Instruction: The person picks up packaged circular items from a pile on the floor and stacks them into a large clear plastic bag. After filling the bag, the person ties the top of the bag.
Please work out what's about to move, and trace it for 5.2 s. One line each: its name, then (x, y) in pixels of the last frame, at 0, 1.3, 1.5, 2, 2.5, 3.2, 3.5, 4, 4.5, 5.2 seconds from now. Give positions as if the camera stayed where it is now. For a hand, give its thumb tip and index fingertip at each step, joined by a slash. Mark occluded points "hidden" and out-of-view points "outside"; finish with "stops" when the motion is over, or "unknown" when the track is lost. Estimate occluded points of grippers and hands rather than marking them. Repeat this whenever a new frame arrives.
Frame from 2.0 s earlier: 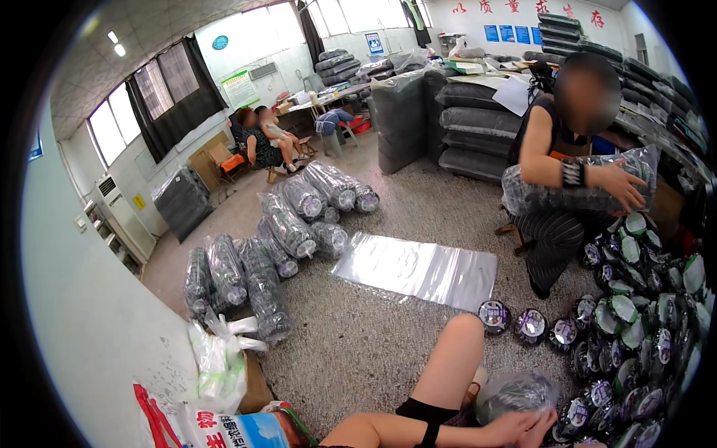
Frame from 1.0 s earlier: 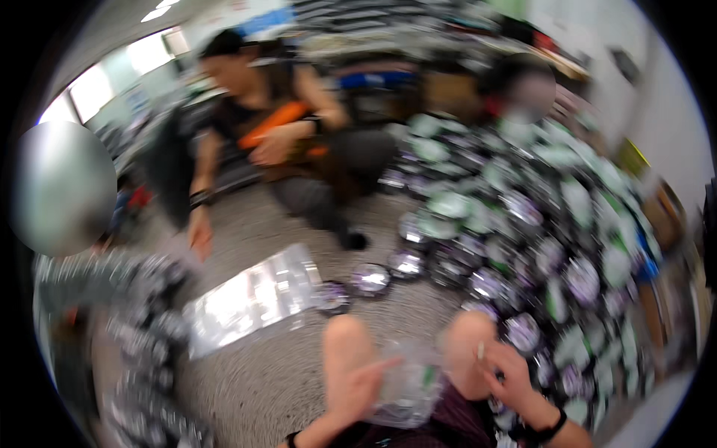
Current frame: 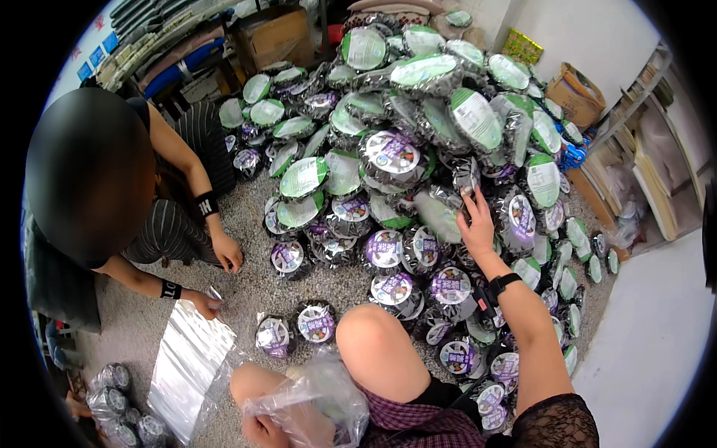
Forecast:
large clear plastic bag: (311, 403) (304, 422) (307, 438) outside outside (331, 401) (335, 395) (314, 411) outside outside
stack of round packages: hidden (368, 299) (391, 312) hidden hidden (467, 319) (495, 215) (413, 47) outside outside
left hand: (259, 412)/(266, 414) (260, 431)/(264, 423) (272, 445)/(270, 441) outside outside (285, 417)/(294, 408) (296, 407)/(303, 400) (282, 433)/(290, 423) outside outside
right hand: (459, 215)/(467, 192) (379, 314)/(396, 288) (415, 317)/(421, 291) (452, 332)/(446, 318) (449, 374)/(446, 349) (480, 351)/(513, 306) (512, 241)/(527, 206) (434, 49)/(424, 57) outside outside

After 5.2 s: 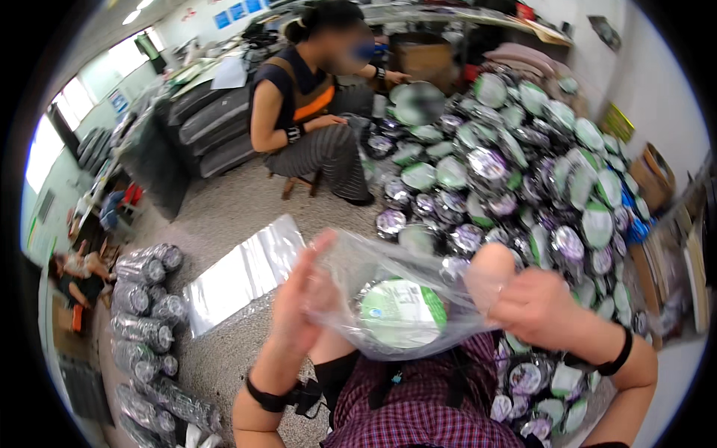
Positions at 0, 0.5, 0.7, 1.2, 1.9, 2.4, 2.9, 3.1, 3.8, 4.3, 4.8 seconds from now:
large clear plastic bag: (398, 300) (471, 301) (431, 298) (424, 253) (403, 314) (416, 251) (437, 205) (432, 227) (402, 369) (389, 421) (411, 303)
stack of round packages: (400, 314) (471, 284) (424, 280) (419, 253) (403, 314) (412, 231) (452, 210) (446, 220) hidden hidden hidden
stack of round packages: hidden hidden hidden (512, 137) (454, 217) (506, 164) (497, 150) (510, 104) (420, 349) (382, 425) (413, 309)
left hand: (306, 256)/(334, 244) (432, 267)/(435, 268) (434, 300)/(431, 299) (440, 274)/(436, 276) (362, 266)/(370, 249) (356, 229)/(364, 223) (326, 161)/(357, 148) (351, 167)/(380, 163) (437, 406)/(451, 390) (349, 373)/(373, 350) (390, 287)/(401, 274)
right hand: (499, 333)/(506, 322) (525, 333)/(518, 323) (520, 207)/(525, 189) (520, 151)/(533, 147) (499, 238)/(509, 202) (518, 192)/(526, 177) (511, 155)/(511, 160) (554, 130)/(529, 121) (443, 357)/(439, 333) (524, 423)/(519, 429) (522, 273)/(532, 242)

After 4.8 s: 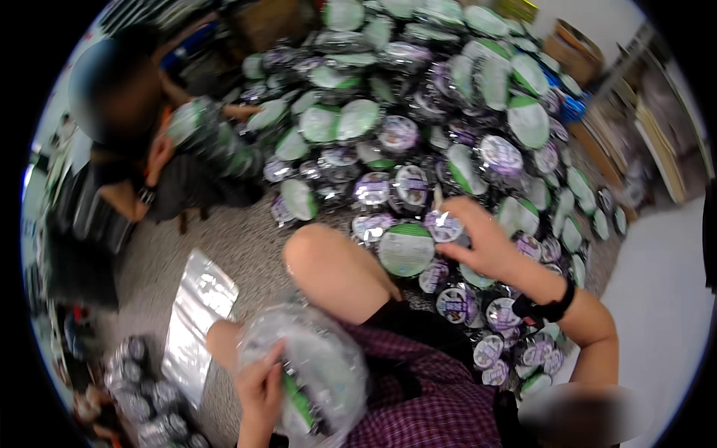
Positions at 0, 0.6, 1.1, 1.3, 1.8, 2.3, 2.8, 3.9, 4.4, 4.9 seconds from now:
large clear plastic bag: (303, 375) (308, 316) (288, 312) (279, 305) (258, 325) outside outside outside outside outside
stack of round packages: (308, 381) (316, 326) (294, 327) (288, 319) (269, 331) outside hidden hidden hidden hidden
stack of round packages: hidden (407, 227) (331, 210) (305, 205) (356, 135) (297, 87) outside outside outside outside
left hand: (270, 368)/(273, 348) (265, 322)/(268, 314) (263, 334)/(271, 327) (260, 336)/(269, 328) (254, 342)/(260, 339) outside outside outside outside outside
right hand: (436, 269)/(437, 221) (417, 263)/(407, 243) (338, 211)/(348, 191) (303, 209)/(309, 179) (364, 142)/(378, 135) (405, 160)/(366, 126) outside unknown

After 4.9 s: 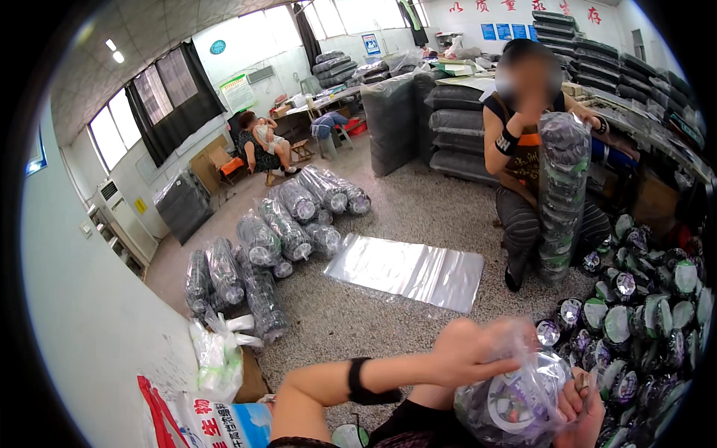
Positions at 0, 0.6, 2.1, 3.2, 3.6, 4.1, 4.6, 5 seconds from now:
large clear plastic bag: (515, 392) (522, 402) (550, 364) (560, 370) (565, 373) (508, 411) (510, 395) (509, 393)
stack of round packages: (518, 398) (530, 406) (551, 360) (560, 370) (562, 380) (508, 416) (510, 397) (509, 395)
left hand: (524, 368)/(523, 363) (553, 400)/(570, 386) (541, 354)/(536, 363) (528, 370)/(530, 365) (556, 359)/(554, 354) (516, 391)/(523, 379) (522, 400)/(523, 391) (519, 403)/(515, 392)
right hand: (592, 385)/(577, 375) (570, 388)/(562, 380) (569, 355)/(582, 354) (585, 319)/(583, 320) (561, 352)/(560, 341) (534, 393)/(535, 391) (536, 397)/(539, 390) (544, 384)/(545, 383)

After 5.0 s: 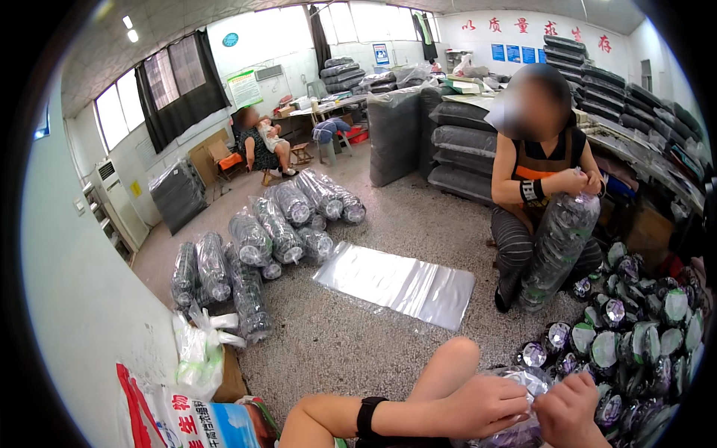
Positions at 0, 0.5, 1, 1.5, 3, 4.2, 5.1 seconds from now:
large clear plastic bag: (510, 412) (562, 398) (569, 440) (576, 387) (443, 381) hidden hidden
stack of round packages: (510, 414) (562, 398) hidden outside (544, 434) hidden hidden
left hand: (519, 422)/(516, 412) (492, 357)/(493, 344) (558, 347)/(551, 324) (547, 312)/(543, 293) (333, 307)/(353, 306) (368, 408)/(351, 396) (384, 401)/(383, 403)
right hand: (545, 404)/(546, 404) (585, 429)/(597, 413) unknown

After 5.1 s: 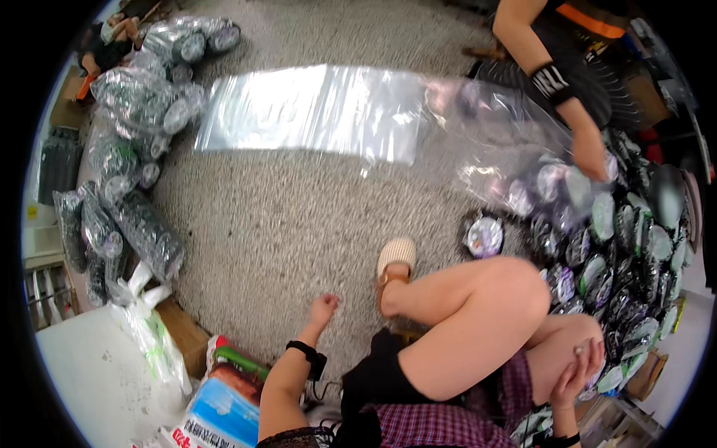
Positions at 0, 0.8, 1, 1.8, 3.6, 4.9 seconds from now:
empty clear plastic bag: hidden (333, 106) (366, 96) (634, 349) (584, 310) (598, 365)
left hand: (336, 306)/(336, 307) (390, 156)/(385, 158) (389, 126)/(387, 128) (585, 410)/(589, 400) (549, 349)/(552, 333) (593, 372)/(582, 365)
right hand: (573, 365)/(580, 348) (583, 344)/(589, 326) unknown

